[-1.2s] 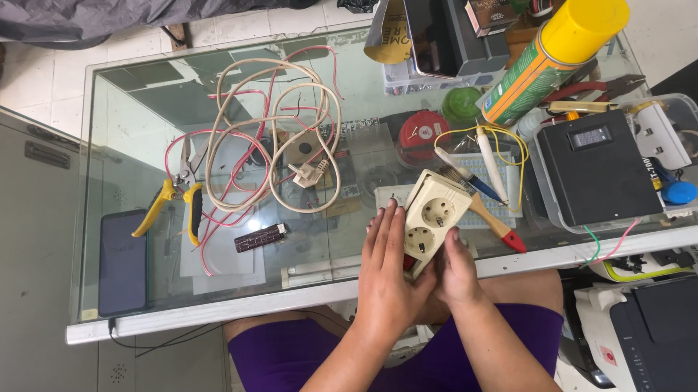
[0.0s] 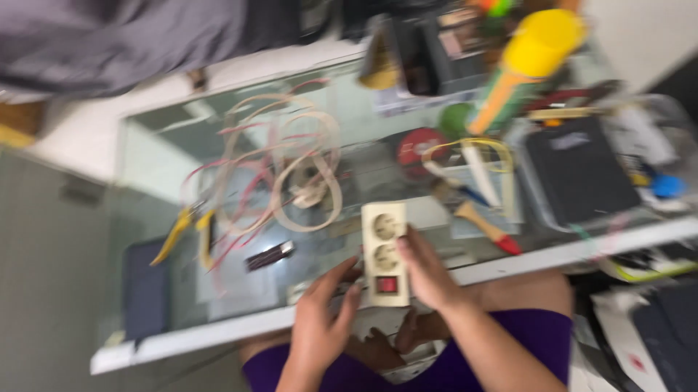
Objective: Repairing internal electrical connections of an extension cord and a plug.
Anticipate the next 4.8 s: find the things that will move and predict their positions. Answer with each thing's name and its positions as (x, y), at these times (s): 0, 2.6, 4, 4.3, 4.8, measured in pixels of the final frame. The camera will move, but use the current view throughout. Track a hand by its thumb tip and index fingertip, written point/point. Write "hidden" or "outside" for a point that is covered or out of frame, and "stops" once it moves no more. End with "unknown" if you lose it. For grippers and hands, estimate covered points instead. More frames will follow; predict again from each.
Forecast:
cream two-socket power strip: (385, 254) (368, 221) (379, 236) (370, 232) (378, 237)
clear-handled screwdriver: hidden hidden (410, 248) (422, 285) (453, 284)
left hand: (356, 287)/(356, 260) (348, 244)/(358, 218) (366, 266)/(370, 236) (352, 259)/(361, 232) (362, 270)/(367, 238)
right hand: (399, 239)/(380, 226) (631, 183)/(610, 168) (407, 257)/(404, 239) (415, 299)/(411, 282) (455, 289)/(468, 274)

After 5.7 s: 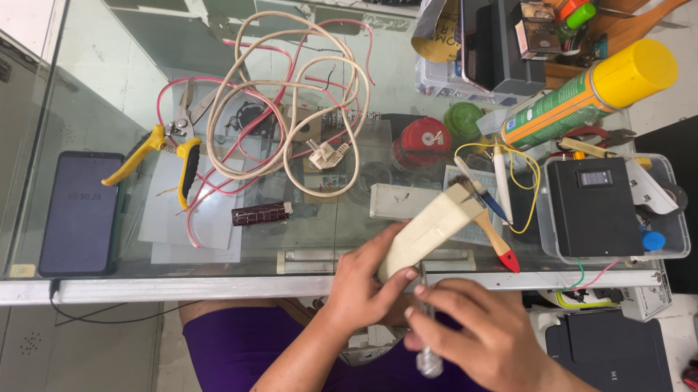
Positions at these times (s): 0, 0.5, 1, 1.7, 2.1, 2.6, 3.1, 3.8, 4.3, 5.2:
cream two-socket power strip: (430, 231) (415, 221) (402, 208) (394, 219) (402, 221) (401, 218) (445, 255) (406, 252) (419, 283) (448, 256)
clear-handled screwdriver: (425, 321) (411, 322) (398, 308) (479, 242) (440, 228) (441, 216) (443, 202) stops
pink-and-white power strip cord: hidden hidden hidden (380, 302) (379, 301) (383, 300) (383, 325) (383, 364) (393, 360) (411, 352)
left hand: (411, 269)/(403, 223) (398, 261)/(391, 218) (383, 249)/(384, 214) (366, 235)/(387, 212) (372, 239)/(387, 211) (377, 240)/(391, 212) (422, 293)/(424, 250) (366, 249)/(409, 256) (385, 296)/(406, 275) (421, 315)/(413, 273)
right hand: (399, 327)/(409, 313) (400, 331)/(384, 326) (395, 333)/(372, 326) (473, 227)/(490, 204) (440, 200)/(438, 189) (450, 196)/(436, 184) (466, 268)/(452, 235) (464, 268)/(436, 209) (442, 318)/(441, 263) (494, 254)/(469, 209)

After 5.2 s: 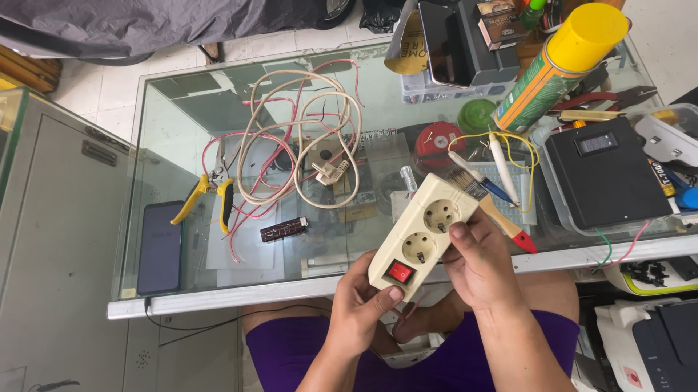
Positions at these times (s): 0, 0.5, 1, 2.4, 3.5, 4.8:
cream two-socket power strip: (423, 236) (430, 250) (427, 244) (374, 231) (383, 205) (392, 196)
blue-tipped tester probe on yellow wire: (481, 177) (481, 177) (481, 177) hidden hidden (497, 187)
pink-and-white power strip cord: (399, 322) hidden hidden (353, 332) (351, 306) (427, 279)
left hand: (401, 289)/(401, 257) (404, 288)/(393, 270) (400, 284)/(393, 268) (307, 274)/(306, 258) (333, 241)/(338, 236) (496, 186)/(505, 182)
right hand: (456, 227)/(441, 194) (426, 283)/(443, 269) (430, 274)/(428, 238) (378, 230)/(393, 198) (371, 258)/(357, 227) (460, 246)/(462, 246)

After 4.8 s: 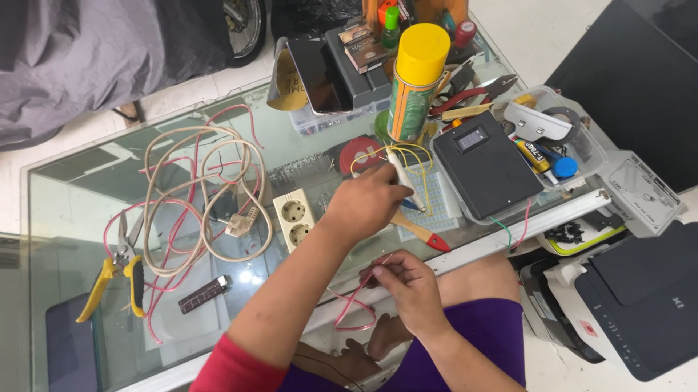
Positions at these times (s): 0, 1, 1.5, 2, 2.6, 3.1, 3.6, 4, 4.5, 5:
white tester probe on yellow wire: (404, 177) (331, 186) (318, 185) (318, 185) (318, 185) (341, 188) (165, 279) (186, 283) (165, 256) (158, 260)
blue-tipped tester probe on yellow wire: (401, 199) (306, 230) (237, 252) (243, 277) (261, 229) (239, 311) stops
pink-and-white power strip cord: (352, 308) (356, 304) (345, 308) (338, 314) (345, 312) (348, 317) (317, 328) (276, 344) (268, 342) (260, 348)
left hand: (397, 200)/(405, 194) (278, 192)/(273, 198) (240, 233)/(258, 218) (274, 250)/(274, 234) (250, 203)/(267, 192) (308, 175)/(329, 169) (204, 239)/(189, 227) (229, 254)/(218, 235) (200, 236)/(215, 229) (204, 240)/(211, 236)
right hand: (376, 267)/(379, 266) (378, 263)/(379, 261) (355, 256)/(357, 252) (340, 253)/(342, 247) (359, 250)/(360, 246) (355, 254)/(361, 253) (319, 276)/(324, 275) (265, 257)/(270, 251) (254, 245)/(260, 240) (247, 286)/(248, 272)

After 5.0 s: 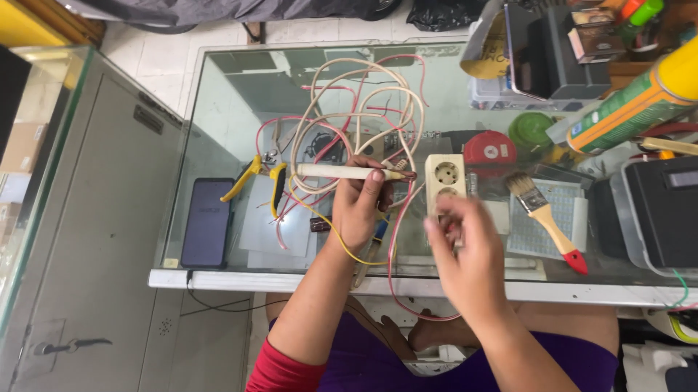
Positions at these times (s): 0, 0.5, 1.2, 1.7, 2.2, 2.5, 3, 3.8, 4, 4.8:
white tester probe on yellow wire: (345, 172) (344, 169) (329, 183) (322, 195) (317, 199) (330, 210) (323, 203) (326, 199) stops
blue-tipped tester probe on yellow wire: (370, 253) (376, 239) (536, 332) (629, 258) (644, 275) (601, 202) (487, 149) (466, 156) (467, 156) (455, 146)
pink-and-white power strip cord: (395, 292) (460, 282) (402, 300) stops
left hand: (379, 170)/(380, 169) (374, 166)/(375, 167) (354, 178)/(354, 177) (348, 188)/(349, 187) (342, 192)/(343, 189) (357, 208)/(357, 201) (353, 195)/(352, 196) stops
right hand: (420, 231)/(422, 218) (386, 271)/(362, 261) (534, 330)/(513, 320) (657, 267)/(649, 246) (661, 262)/(645, 231) (592, 207)/(623, 185) (486, 154)/(485, 141) (465, 164)/(462, 146) (461, 167)/(462, 139) (450, 161)/(452, 141)

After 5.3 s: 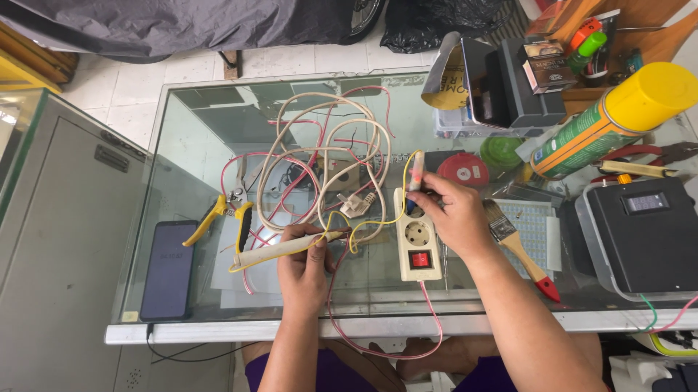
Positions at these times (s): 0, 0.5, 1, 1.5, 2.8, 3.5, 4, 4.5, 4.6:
white tester probe on yellow wire: (287, 248) (286, 248) (288, 246) (285, 248) (278, 306) (302, 344) (302, 319) (296, 273) (293, 272)
blue-tipped tester probe on yellow wire: (414, 182) (434, 207) (423, 214) (414, 207) (401, 297) (403, 291) (405, 291) (485, 221) (483, 211)
pink-and-white power strip cord: (374, 352) (373, 347) (374, 346) (374, 351) (369, 359) (373, 379) (376, 378) (383, 373) (383, 371)
left hand: (319, 235)/(322, 232) (320, 236)/(319, 239) (321, 236)/(321, 238) (321, 236)/(321, 240) (313, 293)/(311, 281) (348, 331)/(347, 305) (348, 302)/(345, 288) (326, 261)/(329, 262) (324, 261)/(328, 261)
right hand: (411, 194)/(413, 175) (428, 221)/(428, 200) (419, 229)/(424, 220) (410, 226)/(411, 210) (358, 301)/(360, 280) (372, 286)/(374, 283) (371, 285)/(371, 279) (474, 234)/(469, 209) (465, 214)/(464, 195)

